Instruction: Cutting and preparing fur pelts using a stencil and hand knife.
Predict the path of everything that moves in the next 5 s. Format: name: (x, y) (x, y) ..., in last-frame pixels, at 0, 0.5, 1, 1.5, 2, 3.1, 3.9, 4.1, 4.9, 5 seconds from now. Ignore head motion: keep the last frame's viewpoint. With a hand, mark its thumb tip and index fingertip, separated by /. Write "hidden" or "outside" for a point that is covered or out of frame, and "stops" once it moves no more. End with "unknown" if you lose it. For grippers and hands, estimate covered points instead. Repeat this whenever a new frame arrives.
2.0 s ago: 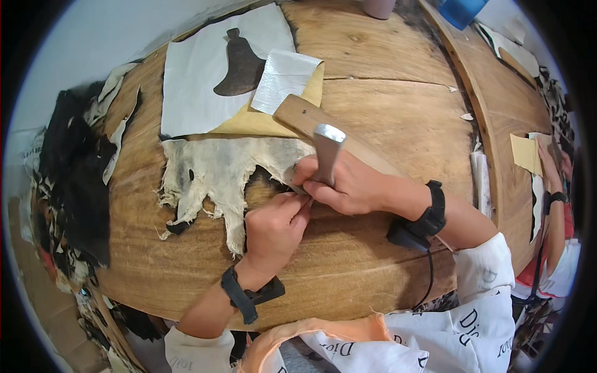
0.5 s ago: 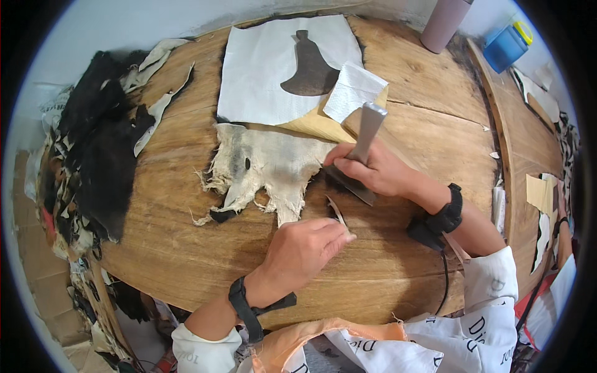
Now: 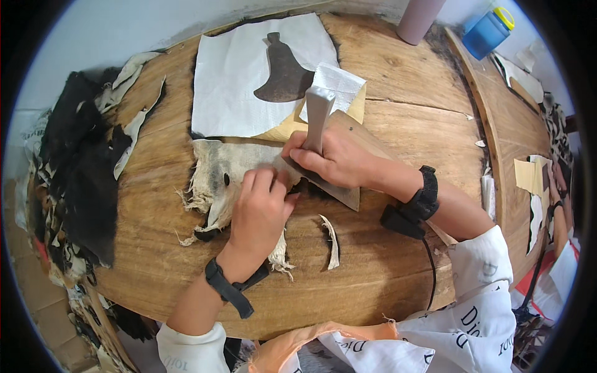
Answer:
silver hand knife: (313, 138) (310, 142) (307, 147) (293, 141) (268, 126) (233, 121) (227, 114) (224, 114) (425, 129) (425, 130)
ragged fur pelt piece: (229, 182) (230, 178) (232, 178) (231, 178) (231, 180) (223, 179) (221, 191) (216, 201) (254, 208) (256, 209)
left hand: (291, 197)/(285, 183) (285, 195)/(286, 193) (287, 189)/(288, 184) (283, 185)/(281, 182) (280, 192)/(274, 184) (235, 189)/(230, 168) (212, 223)/(209, 204) (208, 235)/(201, 217) (236, 192)/(233, 161) (238, 196)/(235, 161)
right hand: (296, 155)/(292, 157) (294, 161)/(293, 159) (295, 167)/(288, 164) (277, 157)/(269, 153) (260, 147)/(256, 142) (231, 141)/(225, 138) (226, 137)/(222, 138) (221, 136)/(218, 137) (419, 135)/(421, 118) (419, 135)/(422, 119)

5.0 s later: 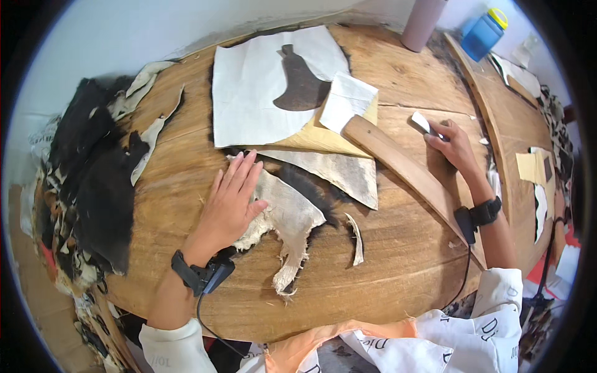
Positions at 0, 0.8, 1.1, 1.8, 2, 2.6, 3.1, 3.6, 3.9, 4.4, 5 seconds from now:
ragged fur pelt piece: (278, 213) (278, 222) (288, 229) (294, 227) (294, 227) (287, 225) (300, 224) (317, 230) (318, 229) (335, 220) (327, 225)
thin curved pelt scrap: (357, 240) (357, 240) (370, 265) (394, 313) hidden hidden hidden hidden hidden hidden hidden
left hand: (263, 199)/(259, 165) (271, 210)/(265, 163) (268, 222)/(266, 172) (268, 217)/(266, 165) (275, 218)/(274, 165) (268, 229)/(267, 171) (274, 227)/(274, 171) (299, 236)/(312, 198) (315, 249)/(330, 209) (335, 243)/(346, 204) (314, 211)/(322, 168)
right hand: (428, 137)/(429, 122) (324, 234)/(343, 246) (336, 252)/(353, 261) (393, 293)/(397, 274) (358, 269)/(358, 251) (345, 257)/(346, 253) (362, 247)/(355, 243) (383, 216)/(377, 207) (385, 205)/(378, 194) (376, 211)/(371, 201) (340, 187)/(347, 171)

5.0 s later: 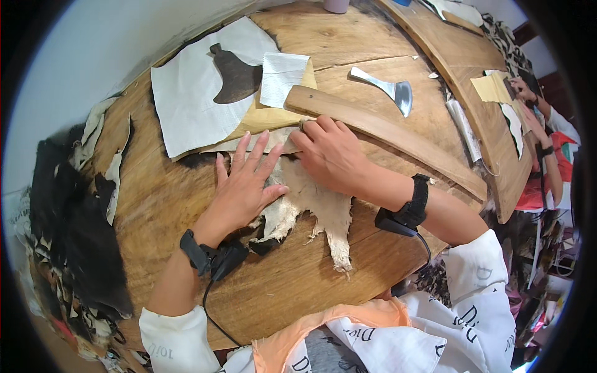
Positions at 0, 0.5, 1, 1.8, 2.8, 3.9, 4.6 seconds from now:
ragged fur pelt piece: (297, 198) (308, 193) (310, 194) (299, 190) (313, 190) (276, 207) (280, 206)
white and tan paper stencil: (224, 93) (224, 93) (224, 93) (223, 88) (264, 84) (268, 131) (276, 133)
long wooden ruler: (394, 135) (394, 135) (394, 135) (394, 135) (420, 125) (429, 132) (429, 132)
left hand: (283, 190)/(277, 147) (279, 185)/(276, 148) (277, 183)/(274, 146) (225, 126)/(220, 116) (270, 59)/(264, 53) (311, 256)/(333, 242) (310, 261)/(332, 248)
right hand: (301, 159)/(302, 142) (363, 179)/(342, 164) (344, 179)/(346, 167) (358, 174)/(352, 164) (409, 127)/(410, 113) (358, 177)/(367, 175) (366, 179)/(374, 177)

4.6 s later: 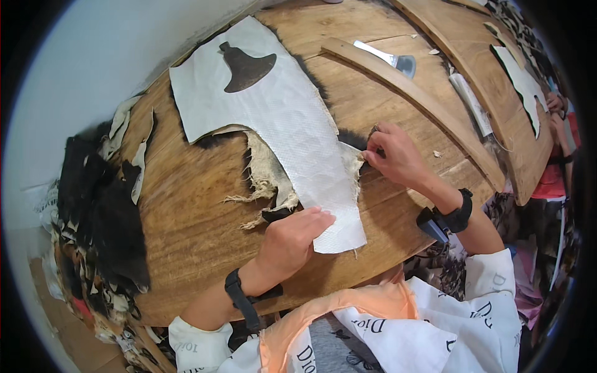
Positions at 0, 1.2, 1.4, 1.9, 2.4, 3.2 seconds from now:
ragged fur pelt piece: (278, 177) (304, 169) stops
white and tan paper stencil: (275, 114) (223, 79) (234, 86) (220, 79) stops
long wooden ruler: (424, 103) (419, 94) (409, 89) (382, 112) (386, 108) (386, 108)
left hand: (309, 231)/(329, 218) (172, 56)/(177, 52) (208, 77)/(191, 65) (196, 92)/(193, 69) (193, 132)/(198, 123) (278, 134)/(283, 125)
right hand: (367, 153)/(375, 151) (421, 104)/(413, 84) (421, 107)/(410, 85) (375, 118)/(363, 103) (486, 120)/(484, 118) (410, 122)/(403, 121)

